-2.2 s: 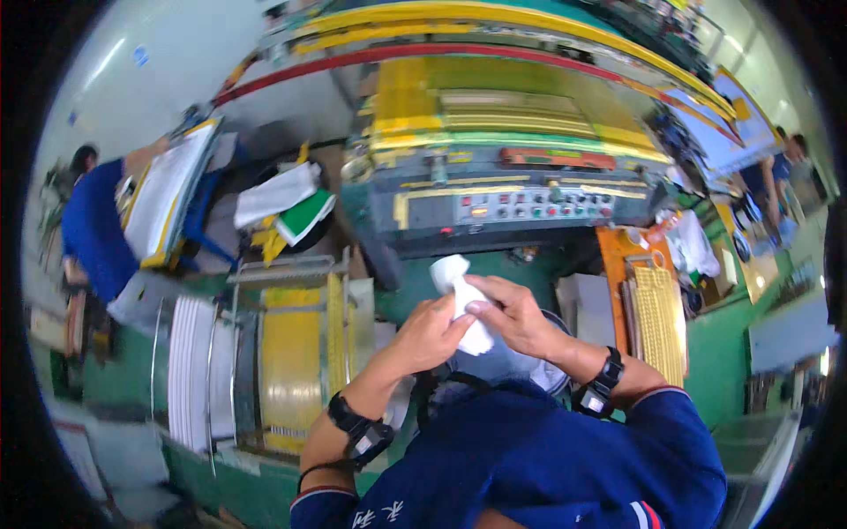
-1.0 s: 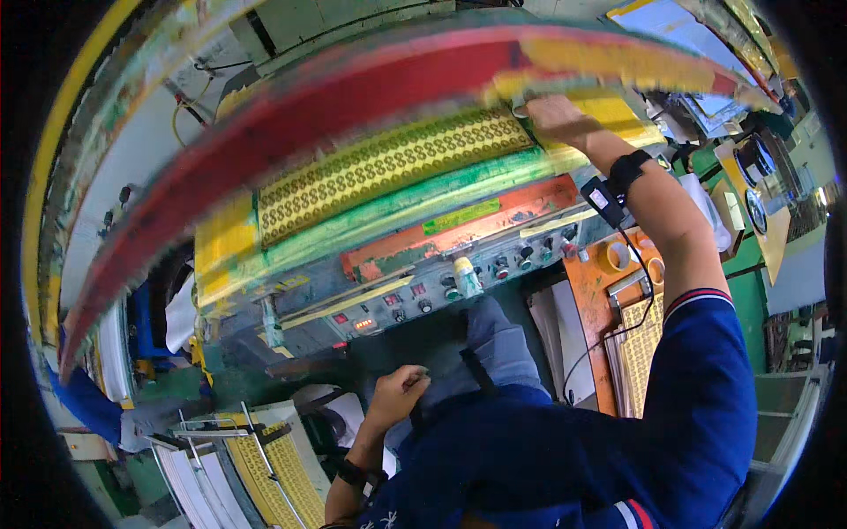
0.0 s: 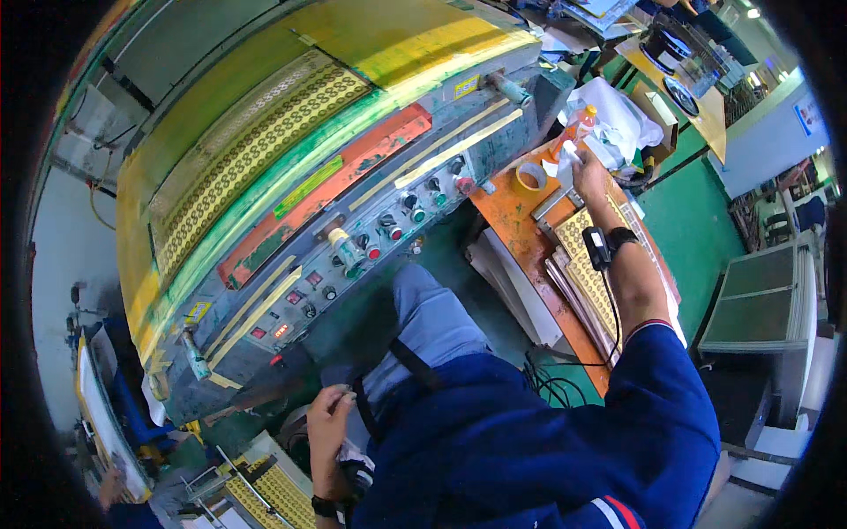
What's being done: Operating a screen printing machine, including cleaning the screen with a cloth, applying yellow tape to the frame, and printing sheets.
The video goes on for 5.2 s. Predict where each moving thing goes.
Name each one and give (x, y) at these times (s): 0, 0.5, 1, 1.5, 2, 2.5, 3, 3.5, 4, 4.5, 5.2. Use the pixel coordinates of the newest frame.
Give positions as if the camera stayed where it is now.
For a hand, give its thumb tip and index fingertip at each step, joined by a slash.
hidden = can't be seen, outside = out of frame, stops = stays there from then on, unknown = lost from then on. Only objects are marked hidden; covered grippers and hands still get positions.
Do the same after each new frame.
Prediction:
white cloth: (569, 157) (552, 176) stops
left hand: (349, 399)/(346, 389) (354, 397)/(348, 389) (356, 374)/(352, 365) (354, 379)/(349, 369) (277, 386)/(269, 373) (104, 337)/(117, 327) (137, 328)/(148, 321) (137, 327)/(148, 320) (130, 326)/(144, 319) stops
right hand: (573, 160)/(576, 154) (560, 172)/(565, 152) (495, 216)/(491, 206) (399, 309)/(390, 299) (362, 229)/(335, 211) (315, 148)/(319, 145) (320, 174)/(327, 174) (340, 204)/(310, 194) (344, 202)/(318, 198) (350, 200)/(322, 199) (355, 195)/(332, 192)

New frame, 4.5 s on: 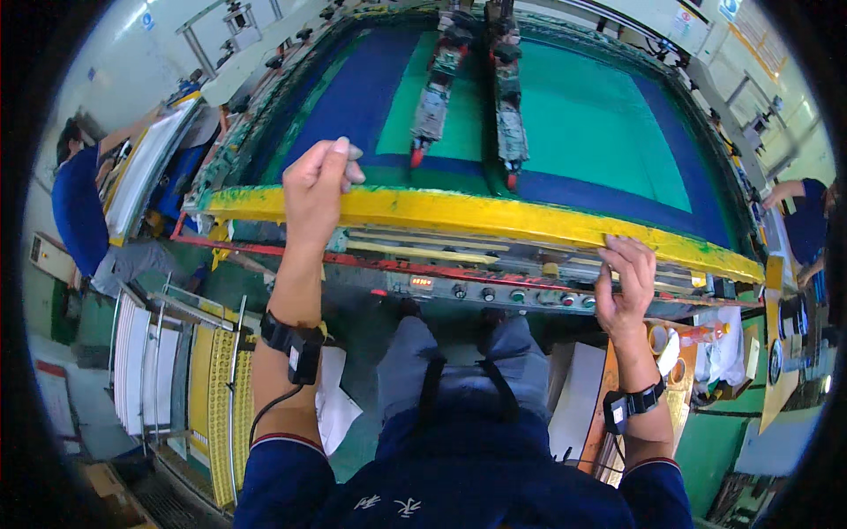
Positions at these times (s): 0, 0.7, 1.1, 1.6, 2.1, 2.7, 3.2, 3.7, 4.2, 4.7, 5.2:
left hand: (344, 142)/(358, 156) (350, 146)/(363, 156) (345, 146)/(358, 157) (346, 145)/(358, 157) (348, 143)/(361, 155) (363, 144)/(370, 153) (330, 148)/(341, 154) (336, 149)/(345, 154) (304, 164)/(321, 154) (366, 119)/(370, 122) (368, 108)/(373, 114)
right hand: (609, 268)/(605, 252) (613, 268)/(609, 253) (612, 267)/(607, 253) (612, 269)/(606, 254) (610, 271)/(604, 256) (618, 261)/(613, 249) (601, 274)/(596, 257) (600, 278)/(597, 262) (591, 318)/(585, 307) (652, 274)/(653, 260) (648, 178)/(646, 184)

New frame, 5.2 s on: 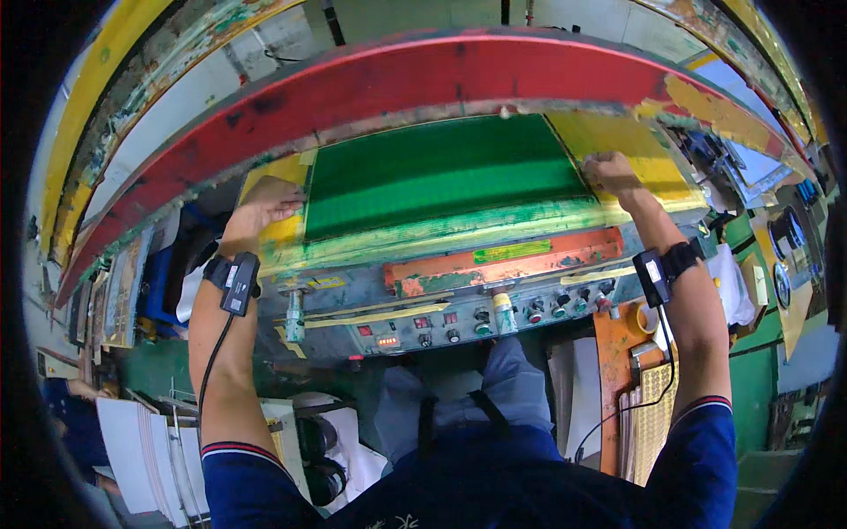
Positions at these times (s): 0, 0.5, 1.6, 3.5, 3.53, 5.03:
patterned circuit board sheet: (443, 172) (409, 179) (392, 315) (458, 326) (457, 326) (369, 341)
left hand: (288, 188)/(296, 191) (280, 186)/(283, 180) (209, 346)/(226, 317) (219, 375)/(238, 341) (219, 376)/(238, 341) (228, 326)/(272, 298)
right hand: (584, 163)/(584, 169) (576, 152)/(574, 157) (703, 242)/(648, 219) (687, 336)/(616, 272) (686, 337)/(616, 272) unknown

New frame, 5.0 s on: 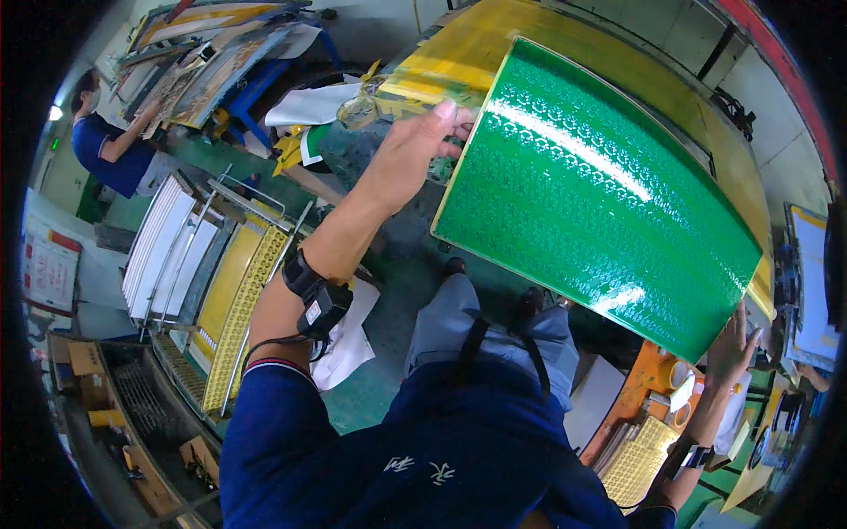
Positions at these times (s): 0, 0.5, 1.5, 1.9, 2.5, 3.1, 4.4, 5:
patterned circuit board sheet: (602, 198) (616, 199) (636, 126) (634, 126) (628, 126) (623, 139) (626, 126) (630, 122)
left hand: (445, 101)/(485, 117) (445, 114)/(454, 127) (500, 47)/(507, 41) (513, 80)/(516, 60) (509, 86)/(512, 62) (486, 91)/(493, 74) (508, 88)/(510, 62) (512, 83)/(514, 56)

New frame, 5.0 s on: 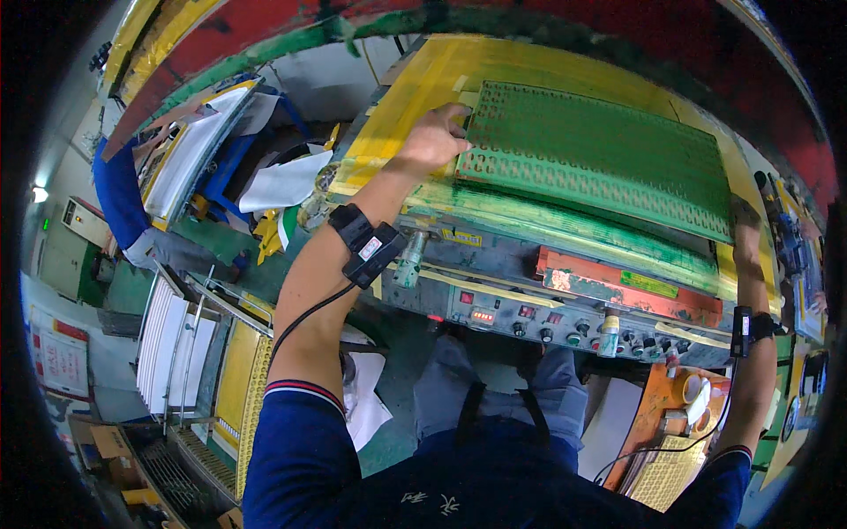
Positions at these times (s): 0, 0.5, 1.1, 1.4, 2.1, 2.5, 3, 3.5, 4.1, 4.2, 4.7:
patterned circuit board sheet: (602, 155) (600, 159) (601, 160) (602, 161) (600, 162) (599, 167) (602, 172) (617, 179) (653, 234) stops
left hand: (467, 146)/(464, 113) (467, 154)/(463, 121) (464, 156)/(461, 121) (467, 155)/(463, 121) (455, 171)/(449, 142) (462, 184)/(454, 153) (461, 186)/(452, 155) (474, 184)/(467, 153) (422, 234)/(432, 205) (339, 269)/(378, 182) unknown
right hand: (735, 200)/(731, 196) (732, 200)/(728, 194) (732, 198)/(728, 192) (734, 202)/(730, 196) (733, 203)/(729, 200) (730, 207)/(729, 202) (720, 207)/(716, 202) (724, 219)/(725, 215) (781, 321)/(794, 302) (809, 323)/(826, 310) unknown

